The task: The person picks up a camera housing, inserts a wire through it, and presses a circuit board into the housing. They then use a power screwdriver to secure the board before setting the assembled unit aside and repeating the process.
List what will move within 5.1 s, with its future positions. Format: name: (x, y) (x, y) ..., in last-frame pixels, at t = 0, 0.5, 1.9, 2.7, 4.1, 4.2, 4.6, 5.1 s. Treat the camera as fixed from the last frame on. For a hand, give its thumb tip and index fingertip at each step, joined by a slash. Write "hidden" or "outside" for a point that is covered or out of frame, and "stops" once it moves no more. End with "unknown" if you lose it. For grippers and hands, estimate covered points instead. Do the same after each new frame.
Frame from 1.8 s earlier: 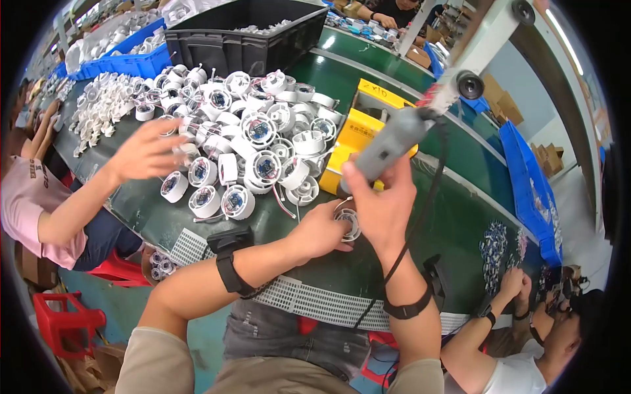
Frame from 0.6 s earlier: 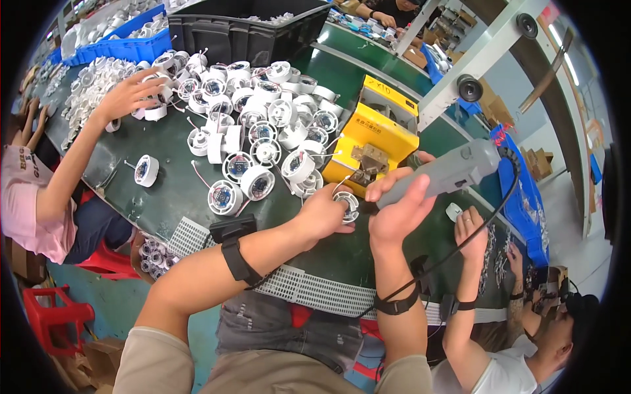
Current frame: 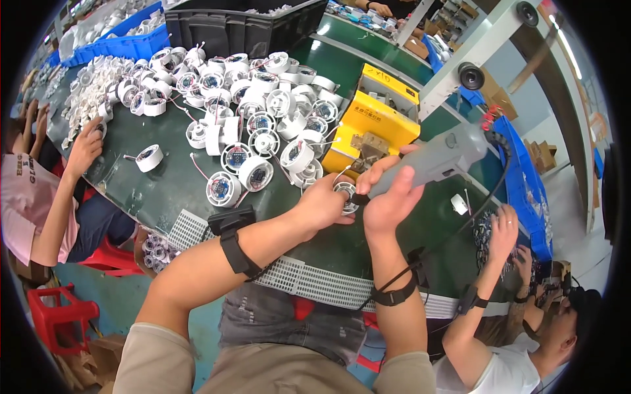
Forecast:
grey power screwdriver: (432, 162) (384, 129) (384, 129) (384, 129) (384, 129) (389, 123) (443, 122) (445, 147)
round white camera housing: (344, 197) (254, 117) hidden hidden hidden hidden hidden hidden
round white camera housing: (459, 204) (459, 204) (335, 205) (326, 204) (346, 216) (344, 215) (351, 212) (345, 202)
left hand: (348, 193)/(355, 187) (277, 120)/(249, 83) (347, 174)/(363, 189) (345, 182)/(356, 188) (357, 215)/(355, 200) (351, 210)/(350, 201) (351, 206)/(355, 201) (346, 197)/(350, 191)
right hand: (411, 167)/(403, 146) (453, 185)/(469, 182) (370, 228)/(374, 229) (374, 219)/(381, 211) (362, 177)/(395, 142) (346, 157)/(378, 121) (424, 116)/(433, 100) (419, 142)/(424, 126)

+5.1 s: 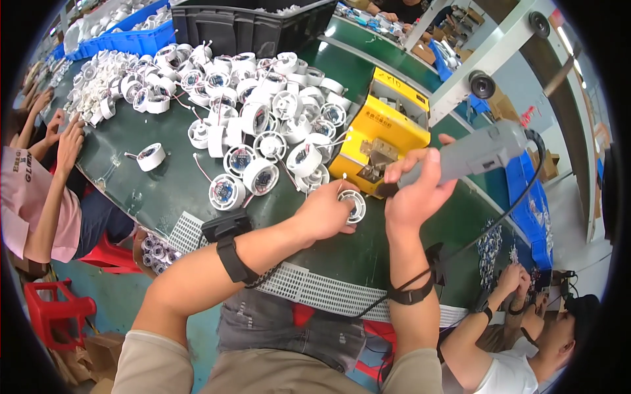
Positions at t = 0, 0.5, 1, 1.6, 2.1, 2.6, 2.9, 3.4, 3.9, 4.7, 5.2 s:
grey power screwdriver: (463, 158) (446, 183) (445, 180) (459, 179) (453, 176) (437, 166) (433, 167) (433, 163) (429, 168) (427, 163) (418, 157)
round white camera housing: (350, 207) (350, 207) (348, 204) (312, 161) hidden hidden hidden hidden hidden hidden hidden
heap of white camera housings: (266, 123) (266, 123) (266, 123) (258, 106) (246, 105) (228, 100) (206, 93) (233, 98) (240, 110) stops
left hand: (354, 203)/(357, 197) (354, 202)/(358, 199) (354, 202)/(358, 196) (326, 169)/(345, 128) (280, 153)/(287, 127) (281, 137)/(292, 92) (319, 148)/(342, 110) (289, 142)/(292, 118) (328, 113)/(340, 99) (299, 83)/(310, 70) (277, 74)/(296, 48)
right hand: (433, 150)/(438, 133) (416, 175)/(422, 153) (398, 182)/(406, 159) (418, 174)/(425, 158) (416, 173)/(423, 157) (396, 168)/(406, 151) (390, 172)/(402, 155) (386, 169)/(398, 159) (384, 177)/(400, 160) (380, 172)/(397, 162) (371, 170)/(393, 153)

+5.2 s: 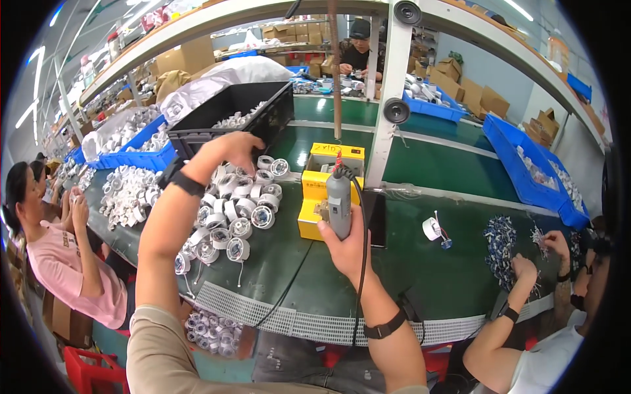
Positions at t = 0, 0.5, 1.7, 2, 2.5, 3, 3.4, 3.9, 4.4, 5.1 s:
grey power screwdriver: (339, 203) (337, 207) (319, 196) (319, 196) (319, 196) (319, 196) (319, 196) (319, 196) (319, 196) (363, 170)
round white camera housing: (432, 229) (432, 229) (392, 252) (343, 264) (334, 267) (337, 267) (340, 265) stops
left hand: (251, 172)/(261, 146) (289, 171)/(273, 160) (303, 268)/(312, 261) (338, 249)/(355, 250) (326, 247)/(347, 253) (333, 251)/(350, 251) (332, 251)/(350, 247) (337, 260)/(355, 246) (347, 271)/(351, 252) (341, 260)/(347, 255)
right hand: (320, 224)/(339, 205) (317, 228)/(339, 206) (378, 268)/(393, 239) (347, 278)/(349, 248) (351, 277)/(354, 278) (355, 272)/(358, 261) (360, 267)/(356, 259) (350, 274)/(354, 262) (355, 259)/(357, 246) (357, 167)/(371, 148)

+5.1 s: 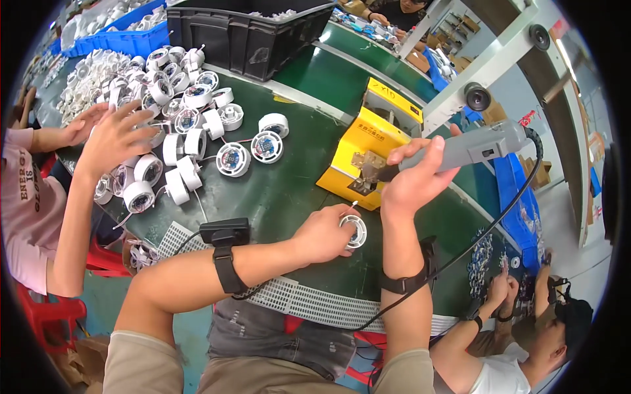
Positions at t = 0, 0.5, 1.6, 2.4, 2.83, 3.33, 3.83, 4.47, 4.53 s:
grey power screwdriver: (458, 151) (450, 145) (440, 191) (416, 177) (408, 161) (416, 173) (394, 172) (396, 228) (396, 225)
left hand: (354, 226)/(357, 220) (350, 220)/(353, 216) (347, 213)/(350, 209) (310, 156)/(313, 135) (329, 203)/(330, 202) (333, 221)/(337, 216) (322, 230)/(334, 220) (346, 228)/(340, 225) (346, 222)/(339, 220)
right hand: (439, 138)/(450, 124) (423, 136)/(432, 123) (399, 193)/(405, 169) (373, 187)/(389, 170) (368, 177)/(384, 157) (375, 188)/(391, 163) (351, 199)/(378, 171) (395, 207)/(403, 177) (393, 200)/(403, 172)

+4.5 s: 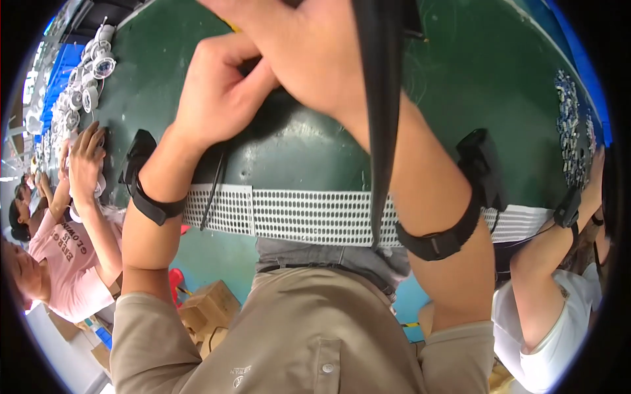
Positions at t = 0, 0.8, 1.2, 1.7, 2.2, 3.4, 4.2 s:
round white camera housing: hidden (506, 5) (506, 5) (506, 5) (519, 4) (288, 86) (294, 73)
left hand: (285, 52)/(284, 55) (237, 48)/(243, 44) (239, 73)/(243, 52) (259, 74)/(257, 56) (300, 78)/(287, 85) (299, 107)/(332, 35) (276, 28)/(333, 33)
right hand: outside outside (163, 13)/outside (174, 19)/outside outside (362, 73)/(357, 59) (332, 87)/(344, 94)

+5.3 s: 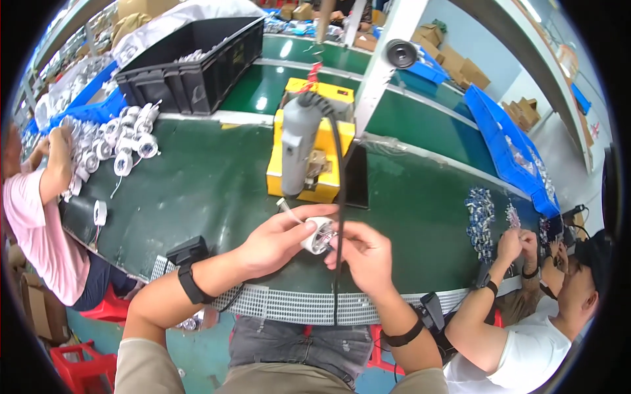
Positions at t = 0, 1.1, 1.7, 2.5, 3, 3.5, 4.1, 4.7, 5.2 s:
grey power screwdriver: (298, 146) (298, 146) (359, 142) (373, 114) (374, 155) (370, 159) (349, 165) (291, 154) (291, 154)
round white camera housing: (318, 235) (323, 241) (303, 228) (299, 221) (296, 217) (296, 218) (200, 166) (154, 116) (154, 116)
round white camera housing: hidden hidden (412, 188) (412, 188) (412, 188) (412, 188) (412, 188) (331, 231) (297, 224)
left hand: (315, 221)/(335, 211) (326, 248)/(335, 210) (309, 225)/(318, 216) (306, 218)/(312, 211) (303, 215)/(310, 208) (303, 214)/(311, 209) (215, 177)/(200, 153) (312, 225)/(327, 213) (285, 204)/(307, 200)
right hand: (334, 240)/(333, 229) (327, 242)/(337, 224) (321, 164)/(351, 128) (340, 119)/(352, 102) (338, 162)/(350, 138) (327, 170)/(338, 148) (375, 170)/(388, 150) (323, 237)/(341, 228) (326, 216)/(327, 203)

